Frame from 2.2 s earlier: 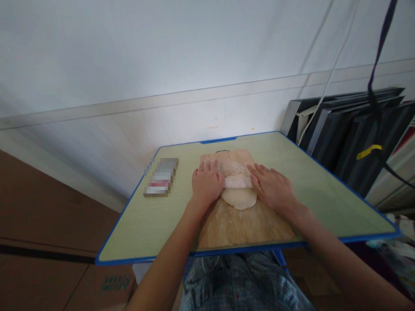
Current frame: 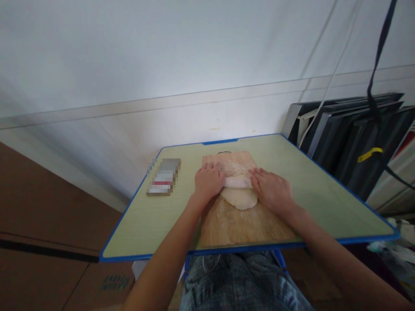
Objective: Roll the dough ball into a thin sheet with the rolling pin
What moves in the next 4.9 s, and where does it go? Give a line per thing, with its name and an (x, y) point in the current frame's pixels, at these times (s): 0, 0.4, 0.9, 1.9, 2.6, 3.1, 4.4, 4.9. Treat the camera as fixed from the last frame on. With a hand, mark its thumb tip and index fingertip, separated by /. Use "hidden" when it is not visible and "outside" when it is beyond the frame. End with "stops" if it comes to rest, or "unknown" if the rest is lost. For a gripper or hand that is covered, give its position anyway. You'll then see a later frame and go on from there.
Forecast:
left hand: (219, 172)/(219, 164) (219, 173)/(220, 166) (223, 172)/(225, 162) (219, 173)/(219, 163) (218, 168)/(219, 167) (221, 169)/(220, 166) (225, 183)/(222, 181) (222, 165)/(219, 167)
right hand: (253, 177)/(250, 172) (255, 181)/(252, 176) (259, 186)/(252, 181) (254, 180)/(257, 170) (248, 166)/(245, 161) (246, 163)/(244, 158) (256, 185)/(252, 173) (247, 165)/(246, 166)

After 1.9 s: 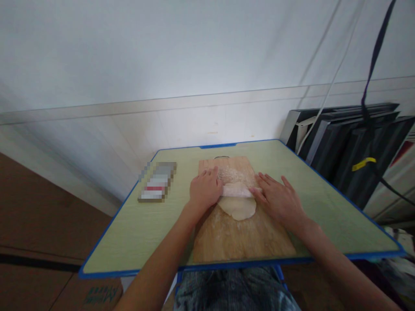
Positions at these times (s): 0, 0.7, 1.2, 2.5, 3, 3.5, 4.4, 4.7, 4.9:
pale wooden rolling pin: (236, 192) (236, 185) (235, 183) (237, 194) (235, 183) (233, 178) (230, 178) stops
left hand: (217, 179)/(216, 168) (216, 174)/(216, 173) (218, 174)/(217, 172) (223, 190)/(219, 188) (220, 171)/(216, 172) (216, 166)/(213, 170) stops
right hand: (253, 188)/(255, 177) (246, 173)/(244, 167) (245, 169)/(243, 164) (255, 193)/(251, 180) (245, 171)/(244, 173) (240, 164)/(240, 166) (246, 184)/(236, 172) (250, 188)/(238, 173) (251, 188)/(239, 174)

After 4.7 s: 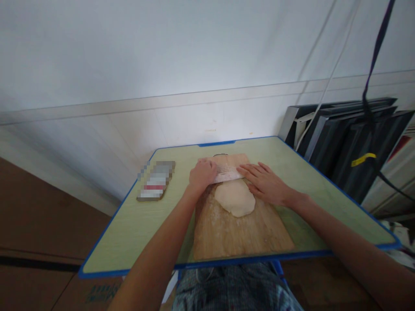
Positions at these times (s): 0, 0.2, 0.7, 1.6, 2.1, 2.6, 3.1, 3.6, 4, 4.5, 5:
pale wooden rolling pin: (228, 175) (228, 176) (226, 175) (229, 175) (229, 175) (230, 175) (230, 176) (229, 176) (232, 175) (236, 178) (239, 186)
left hand: (212, 162)/(211, 168) (212, 162)/(211, 168) (213, 163)/(212, 168) (213, 163)/(212, 167) (213, 163)/(212, 168) (212, 163)/(212, 168) (213, 163)/(212, 168) (213, 163)/(212, 168) (213, 164)/(212, 169) (220, 174)/(218, 171) (225, 180)/(219, 172)
right hand: (249, 185)/(236, 171) (249, 185)/(237, 172) (247, 187)/(236, 175) (248, 187)/(236, 171) (251, 187)/(237, 173) (249, 190)/(238, 169) (248, 189)/(238, 169) (248, 189)/(238, 170) (248, 186)/(239, 165) (241, 164)/(237, 159) (257, 184)/(251, 174)

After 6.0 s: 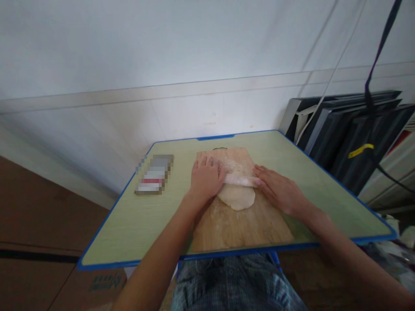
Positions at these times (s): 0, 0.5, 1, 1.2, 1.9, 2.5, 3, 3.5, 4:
pale wooden rolling pin: (238, 180) (235, 178) (233, 176) (234, 179) (234, 177) (234, 178) (235, 181) (237, 186) (241, 190)
left hand: (224, 167)/(219, 163) (216, 163)/(216, 159) (216, 163)/(215, 155) (214, 167)/(214, 157) (214, 163)/(216, 159) (214, 165)/(215, 164) (213, 170)/(211, 170) (215, 183)/(213, 178) (225, 194)/(219, 181)

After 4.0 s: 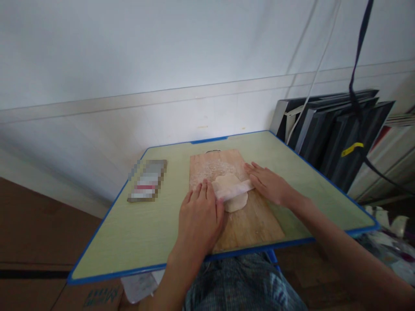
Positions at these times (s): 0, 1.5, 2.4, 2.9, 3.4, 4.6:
pale wooden rolling pin: (234, 192) (235, 200) (232, 196) (232, 195) (235, 200) (241, 207)
left hand: (218, 197)/(212, 184) (228, 217)/(215, 199) (226, 209)/(211, 194) (226, 204)/(210, 192) (229, 212)/(212, 194) (239, 229)/(221, 202)
right hand: (250, 176)/(242, 169) (251, 179)/(244, 171) (243, 175)/(237, 170) (241, 174)/(235, 170) (247, 180)/(240, 175) (254, 187)/(246, 178)

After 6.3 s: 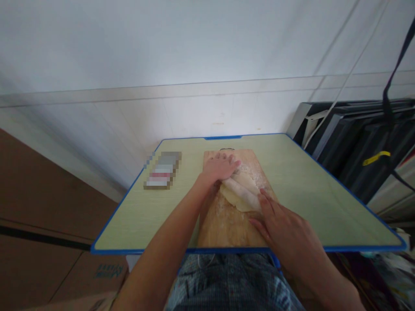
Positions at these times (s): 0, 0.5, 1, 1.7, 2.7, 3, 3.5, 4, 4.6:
pale wooden rolling pin: (243, 193) (240, 195) (237, 199) (236, 200) (233, 208) (235, 206) (245, 197) stops
right hand: (257, 215)/(255, 198) (256, 220)/(252, 201) (254, 227)/(250, 204) (253, 229)/(250, 204) (240, 241)/(240, 212) (248, 235)/(239, 209) (258, 217)/(251, 196) (256, 221)/(249, 197) (258, 221)/(250, 195)

